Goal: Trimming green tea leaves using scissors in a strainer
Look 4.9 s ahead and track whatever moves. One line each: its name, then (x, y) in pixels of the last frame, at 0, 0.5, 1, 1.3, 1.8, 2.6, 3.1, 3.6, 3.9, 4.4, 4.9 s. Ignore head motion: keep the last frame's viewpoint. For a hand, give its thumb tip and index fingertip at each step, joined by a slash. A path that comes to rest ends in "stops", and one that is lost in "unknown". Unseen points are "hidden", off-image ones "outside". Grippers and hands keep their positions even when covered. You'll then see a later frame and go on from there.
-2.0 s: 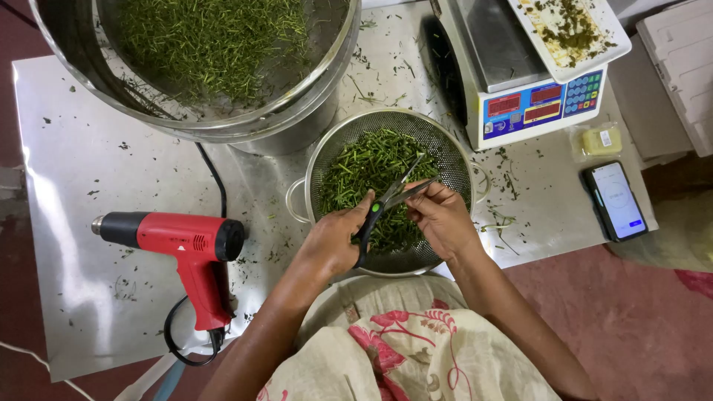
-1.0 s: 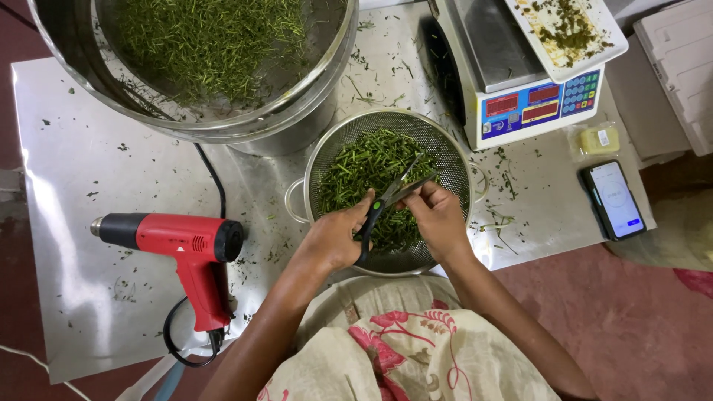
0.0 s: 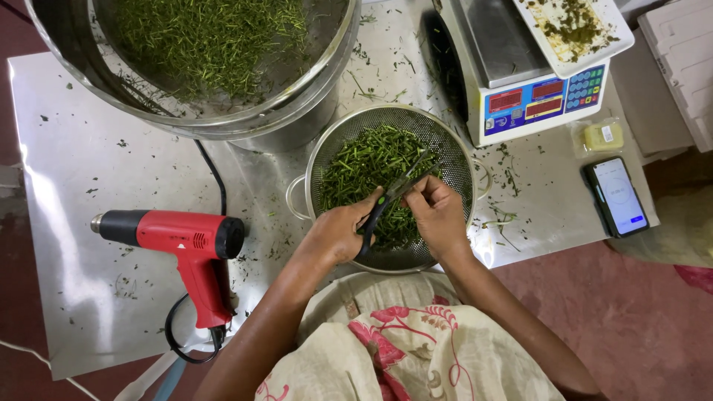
black and green scissors: (383, 199) (388, 203) (381, 210) (374, 207) (307, 228) (306, 232) (303, 230) (357, 214) (380, 208) (389, 209) (392, 207)
thin green tea stem: hidden hidden hidden hidden hidden hidden hidden (403, 198) (411, 192) (415, 187) (417, 184)
left hand: (373, 237)/(381, 186) (381, 235)/(388, 190) (382, 240)/(390, 209) (384, 237)/(396, 222) (324, 264)/(317, 224) (325, 269)/(312, 227) (321, 267)/(308, 226) (360, 258)/(356, 203) (386, 245)/(380, 195) (389, 248)/(386, 199) (387, 245)/(388, 196)
right hand: (403, 188)/(404, 194) (410, 186)/(411, 192) (417, 180)/(412, 187) (407, 187)/(410, 192) (398, 219)/(391, 190) (388, 245)/(391, 240) (396, 206)/(390, 195) (411, 192)/(410, 194) (417, 189)/(414, 171) (416, 189)/(424, 176) (413, 184)/(430, 168)

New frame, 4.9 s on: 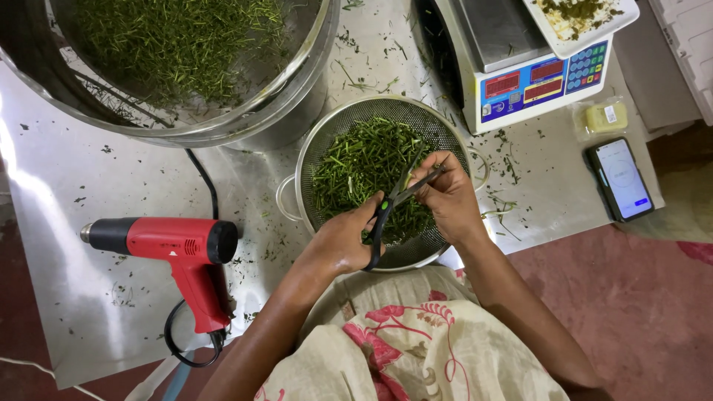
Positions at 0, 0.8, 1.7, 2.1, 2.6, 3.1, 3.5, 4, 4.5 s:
black and green scissors: (385, 205) (384, 205) (371, 216) (343, 220) (346, 210) (341, 209) (356, 208) (374, 212) (376, 205)
left hand: (381, 245)/(381, 193) (378, 240)/(381, 191) (375, 260)/(387, 217) (357, 256)/(367, 219) (358, 251)/(360, 202) (353, 245)/(355, 200) (366, 246)/(362, 197) (375, 252)/(367, 198) (376, 245)/(367, 189)
right hand: (406, 180)/(423, 163) (405, 178)/(427, 176) (417, 198)/(417, 190) (414, 209)/(415, 209) (396, 206)/(394, 205) (397, 206)/(395, 198) (398, 196)/(395, 183) (402, 187)/(402, 181) (397, 190)/(401, 186)

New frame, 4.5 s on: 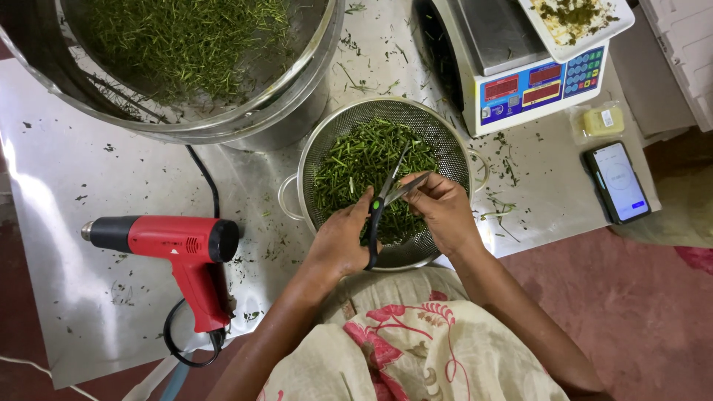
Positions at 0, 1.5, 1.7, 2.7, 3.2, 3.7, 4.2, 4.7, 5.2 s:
black and green scissors: (378, 204) (381, 204) (382, 204) (385, 209) (317, 199) (314, 197) (312, 197) (311, 199) (360, 194)
thick light green tea stem: hidden hidden hidden hidden hidden hidden hidden (361, 153) (391, 183)
left hand: (378, 243)/(369, 188) (377, 238)/(372, 186) (377, 238)/(374, 187) (388, 238)/(387, 193) (329, 239)/(316, 183) (323, 238)/(314, 191) (323, 235)/(314, 192) (322, 238)/(312, 193) (362, 237)/(359, 183)
right hand: (399, 188)/(402, 184) (400, 185)/(404, 185) (399, 185)/(404, 187) (405, 178)/(408, 177) (383, 195)/(380, 171) (366, 156)/(361, 147) (381, 168)/(378, 161) (368, 155)/(368, 150) (396, 188)/(396, 178)

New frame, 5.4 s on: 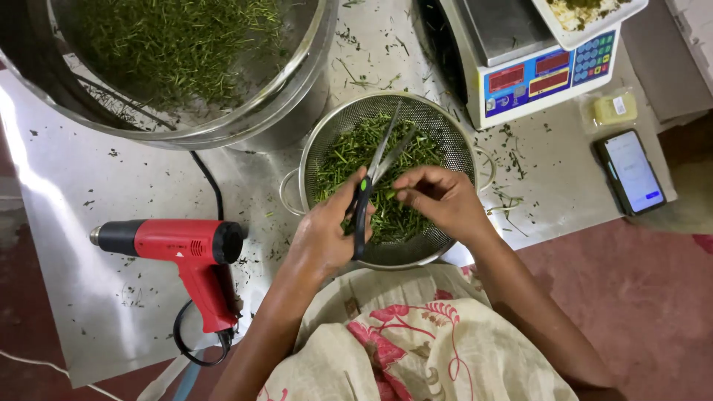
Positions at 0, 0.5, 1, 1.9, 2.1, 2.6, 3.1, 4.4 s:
black and green scissors: (365, 186) (372, 174) (384, 192) (388, 192) (390, 193) (394, 195) (390, 193) (388, 190)
thick light green tea stem: (393, 193) (393, 200) (416, 172) (411, 174) stops
left hand: (370, 229)/(364, 172) (385, 212)/(375, 164) (384, 233)/(375, 178) (382, 228)/(379, 173) (386, 231)/(385, 178) (392, 225)/(395, 178) (393, 234)/(387, 178) (382, 226)/(378, 169)
right hand: (397, 199)/(398, 190) (391, 210)/(394, 195) (418, 168)/(421, 164) (410, 171)/(415, 163) (413, 169)/(415, 163) (416, 166)/(420, 161) (415, 168)/(421, 152) (420, 165)/(420, 160)

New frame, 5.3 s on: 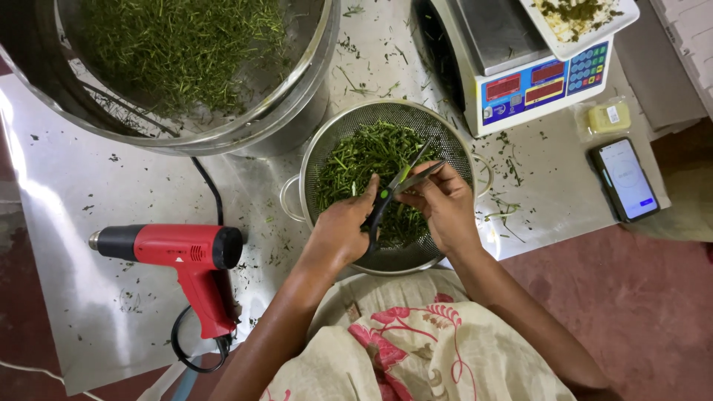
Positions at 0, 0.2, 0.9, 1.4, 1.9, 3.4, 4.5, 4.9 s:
black and green scissors: (385, 195) (392, 215) (395, 230) (398, 232) (400, 236) (340, 246) (323, 243) (325, 242)
thick light green tea stem: (404, 175) (413, 182) (420, 191) (422, 193) (420, 194) hidden hidden hidden
left hand: (377, 231)/(376, 176) (390, 253)/(403, 217) (394, 266)/(414, 234) (395, 271)/(417, 238) (401, 274)/(420, 255) (350, 283)/(346, 237) (333, 280)/(326, 234) (335, 276)/(327, 226)
right hand: (414, 175)/(416, 170) (420, 183)/(400, 158) (415, 197)/(403, 197) (415, 200)/(402, 201) (413, 199)/(404, 198) (400, 233)/(397, 231) (394, 244)/(384, 240) (385, 237)/(381, 231)

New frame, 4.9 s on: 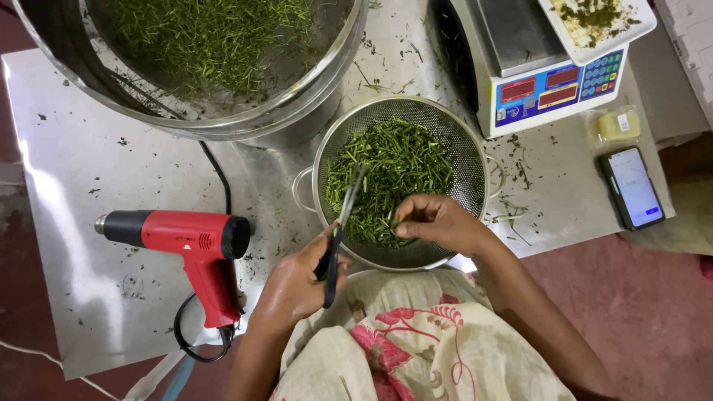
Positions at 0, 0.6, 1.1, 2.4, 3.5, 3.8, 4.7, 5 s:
black and green scissors: (338, 234) (379, 213) (314, 200) (327, 195) stops
short green tea stem: (396, 222) (406, 193) hidden hidden hidden hidden hidden hidden
left hand: (347, 268)/(339, 218) (370, 256)/(365, 188) (323, 250)/(306, 183) (328, 235)/(319, 185) (330, 231)/(322, 183) stops
right hand: (397, 232)/(394, 225) (407, 193)/(410, 181) (382, 194)/(375, 172) (382, 222)/(367, 205) (387, 233)/(380, 223) (432, 214)/(428, 208) (351, 206)/(353, 198) (346, 207)/(348, 202)

